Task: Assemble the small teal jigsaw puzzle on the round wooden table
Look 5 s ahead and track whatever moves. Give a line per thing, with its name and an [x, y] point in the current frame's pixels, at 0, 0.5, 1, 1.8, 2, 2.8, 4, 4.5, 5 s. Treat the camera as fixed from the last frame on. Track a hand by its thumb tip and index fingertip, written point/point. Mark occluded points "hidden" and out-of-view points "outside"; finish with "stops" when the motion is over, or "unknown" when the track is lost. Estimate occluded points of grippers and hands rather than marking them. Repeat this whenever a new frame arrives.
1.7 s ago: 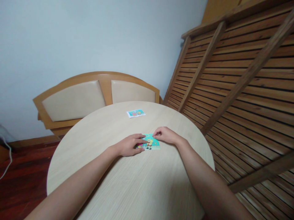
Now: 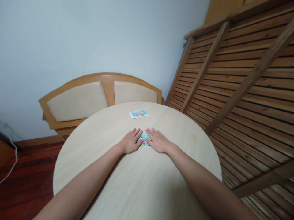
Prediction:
small teal jigsaw puzzle: [146, 139] [147, 137] [159, 123] [155, 110] [156, 109] [157, 110] [157, 110] [158, 111] [150, 133]
left hand: [144, 141]/[143, 132] [140, 135]/[139, 129] [139, 132]/[137, 127] [137, 125]/[136, 121] [138, 126]/[136, 121] unknown
right hand: [146, 139]/[146, 130] [144, 139]/[143, 131] [151, 125]/[153, 121] [150, 112]/[150, 109] [149, 113]/[151, 109] [140, 115]/[142, 110] [151, 118]/[156, 112] [153, 115]/[157, 111] [153, 144]/[149, 136]

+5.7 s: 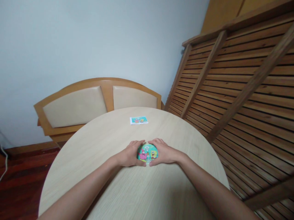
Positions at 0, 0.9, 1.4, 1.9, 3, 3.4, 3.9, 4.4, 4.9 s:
left hand: [145, 166]/[145, 142] [145, 167]/[145, 142] [146, 156]/[146, 149] [144, 145]/[143, 142] [142, 140]/[143, 139] [142, 143]/[143, 138] [141, 164]/[146, 150] [139, 148]/[141, 147] [139, 145]/[142, 144]
right hand: [150, 167]/[147, 144] [148, 147]/[148, 148] [146, 146]/[147, 146] [145, 149]/[146, 144] [146, 142]/[143, 138] [147, 150]/[145, 140] [149, 154]/[144, 150] [150, 147]/[145, 143] [147, 146]/[143, 145]

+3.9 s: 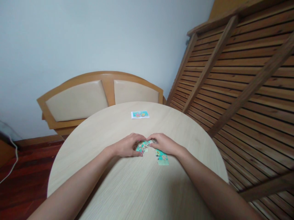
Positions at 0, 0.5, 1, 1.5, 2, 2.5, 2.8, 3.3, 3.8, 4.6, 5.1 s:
left hand: [142, 155]/[147, 141] [141, 139]/[142, 138] [140, 136]/[143, 136] [145, 151]/[147, 141] [144, 139]/[144, 141] [142, 147]/[146, 143] [142, 142]/[145, 142] [143, 147]/[146, 141] [140, 141]/[143, 136] [140, 143]/[143, 140] [140, 142]/[143, 142]
right hand: [150, 145]/[145, 141] [151, 139]/[146, 134] [149, 137]/[144, 137] [149, 145]/[148, 145] [147, 140]/[145, 140] [148, 146]/[146, 144] [149, 141]/[146, 142] [148, 149]/[146, 143] [148, 142]/[144, 139] [151, 141]/[145, 138] [149, 145]/[145, 139]

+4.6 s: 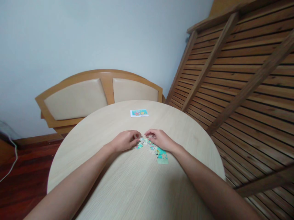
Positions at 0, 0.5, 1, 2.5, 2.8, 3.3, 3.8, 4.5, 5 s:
small teal jigsaw puzzle: [150, 146] [148, 145] [149, 145] [147, 140] [146, 140] [145, 142] [146, 142] [146, 142] [148, 144]
left hand: [138, 141]/[141, 138] [139, 140]/[141, 140] [136, 147]/[139, 138] [145, 142]/[145, 140] [142, 145]/[145, 141] [142, 136]/[143, 135] [143, 143]/[146, 139] [140, 136]/[142, 135] [146, 144]/[148, 141]
right hand: [149, 139]/[144, 136] [147, 143]/[143, 137] [164, 165]/[156, 144] [148, 134]/[145, 128] [149, 134]/[146, 132] [149, 136]/[144, 132] [148, 139]/[146, 140] [153, 146]/[150, 136] [154, 141]/[150, 140]

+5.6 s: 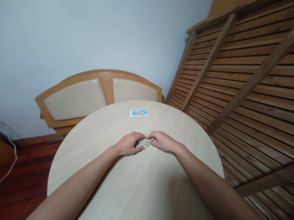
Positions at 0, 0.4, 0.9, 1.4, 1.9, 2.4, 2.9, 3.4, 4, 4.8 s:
small teal jigsaw puzzle: [146, 142] [147, 142] [141, 143] [142, 143] [125, 144] [101, 125] [106, 126] stops
left hand: [144, 146]/[146, 140] [141, 140]/[145, 139] [134, 150]/[138, 135] [142, 135]/[139, 125] [123, 120]/[129, 120] [98, 116]/[102, 120] [118, 126]/[110, 120] [117, 122]/[112, 122] [141, 138]/[141, 131] [140, 138]/[141, 130]
right hand: [149, 143]/[146, 141] [152, 137]/[146, 137] [147, 151]/[143, 135] [137, 157]/[139, 132] [118, 150]/[125, 135] [100, 135]/[102, 127] [122, 126]/[121, 121] [142, 133]/[143, 127] [142, 135]/[143, 127] [142, 136]/[143, 128]

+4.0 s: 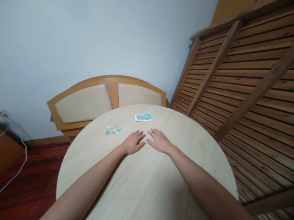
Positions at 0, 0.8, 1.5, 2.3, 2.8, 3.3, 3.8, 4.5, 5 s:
small teal jigsaw puzzle: [113, 131] [113, 131] [113, 131] [113, 131] [113, 131] [113, 131] [113, 131] [118, 130] [138, 136]
left hand: [146, 143]/[147, 136] [146, 143]/[146, 136] [145, 143]/[145, 135] [145, 144]/[145, 135] [145, 144]/[145, 135] [145, 144]/[145, 135] [131, 131]/[128, 126] [122, 130]/[120, 127] [141, 139]/[142, 133]

